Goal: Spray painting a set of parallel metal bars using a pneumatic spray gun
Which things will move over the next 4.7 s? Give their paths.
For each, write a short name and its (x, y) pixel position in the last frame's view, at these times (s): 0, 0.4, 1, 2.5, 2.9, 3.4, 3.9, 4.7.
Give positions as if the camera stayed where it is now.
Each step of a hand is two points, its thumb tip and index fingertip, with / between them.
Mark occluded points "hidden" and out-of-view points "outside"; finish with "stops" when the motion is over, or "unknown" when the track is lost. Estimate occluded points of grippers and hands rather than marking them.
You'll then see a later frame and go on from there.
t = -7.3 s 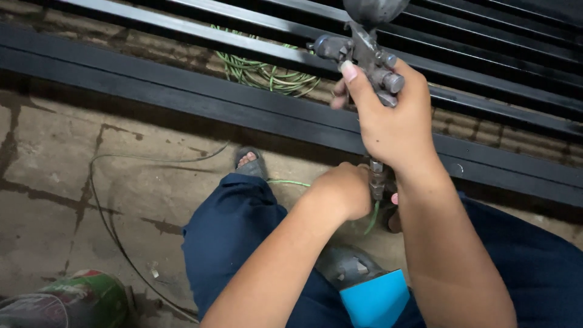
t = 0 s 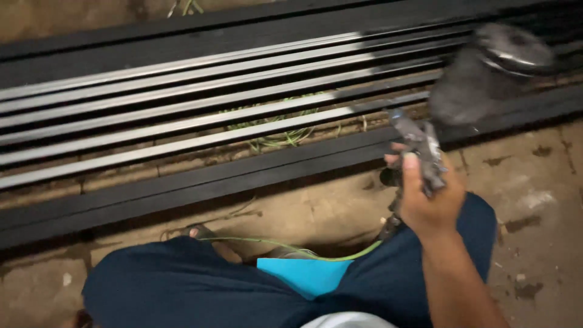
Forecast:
gray pneumatic spray gun with paint cup: (426, 146) (414, 137) (386, 149) (356, 140) (375, 141) (432, 101) (445, 79) (433, 75)
green air hose: (319, 257) (326, 246) (332, 250) (302, 243) (296, 236) (319, 232) (285, 233) (293, 256)
right hand: (410, 153)/(399, 153) (396, 144)/(398, 138) (366, 159)/(372, 149) (339, 156)/(344, 150) (340, 155)/(340, 159) (389, 113)/(395, 136) (411, 86)/(405, 101) (418, 81)/(397, 102)

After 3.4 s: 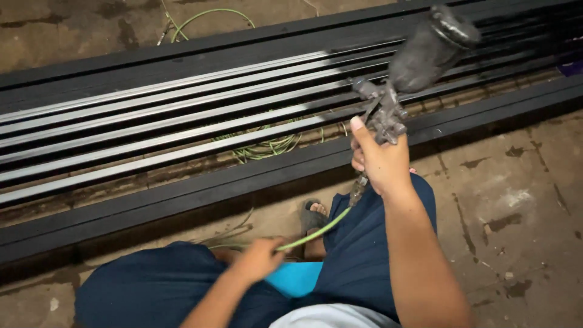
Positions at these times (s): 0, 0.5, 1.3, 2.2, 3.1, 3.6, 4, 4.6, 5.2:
gray pneumatic spray gun with paint cup: (388, 108) (397, 89) (392, 86) (368, 57) (341, 60) (313, 63) (323, 59) (358, 52) (351, 53)
green air hose: (308, 238) (276, 242) (284, 264) (315, 274) (295, 282) (287, 278) (288, 280) (291, 271) (291, 272)
left hand: (286, 252)/(289, 246) (194, 254)/(190, 249) (131, 288)/(116, 281) (120, 233)/(114, 234) (134, 272)/(135, 278) (139, 264)/(135, 269) stops
right hand: (354, 119)/(361, 139) (370, 96)/(367, 109) (380, 92)/(365, 111) (357, 66)/(354, 86) (330, 68)/(332, 95) (306, 72)/(308, 85) (315, 68)/(318, 86) (348, 62)/(348, 83) (341, 62)/(343, 84)

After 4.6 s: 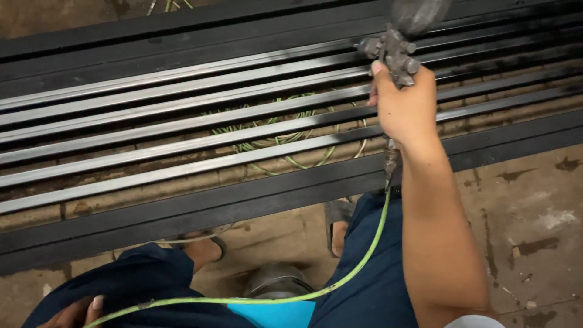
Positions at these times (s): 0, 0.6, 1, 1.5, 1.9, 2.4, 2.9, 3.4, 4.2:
gray pneumatic spray gun with paint cup: (396, 53) (386, 54) (354, 58) (328, 62) (320, 63) (345, 58) (380, 49) (403, 46) (371, 49)
green air hose: (282, 301) (282, 302) (279, 307) (276, 310) (275, 311) (277, 308) (279, 300) (284, 292) (282, 301)
right hand: (379, 65)/(375, 98) (369, 65)/(368, 99) (340, 71)/(343, 97) (316, 76)/(319, 98) (308, 75)/(310, 97) (331, 71)/(336, 96) (364, 62)/(362, 89) (386, 58)/(386, 84) (355, 61)/(358, 87)

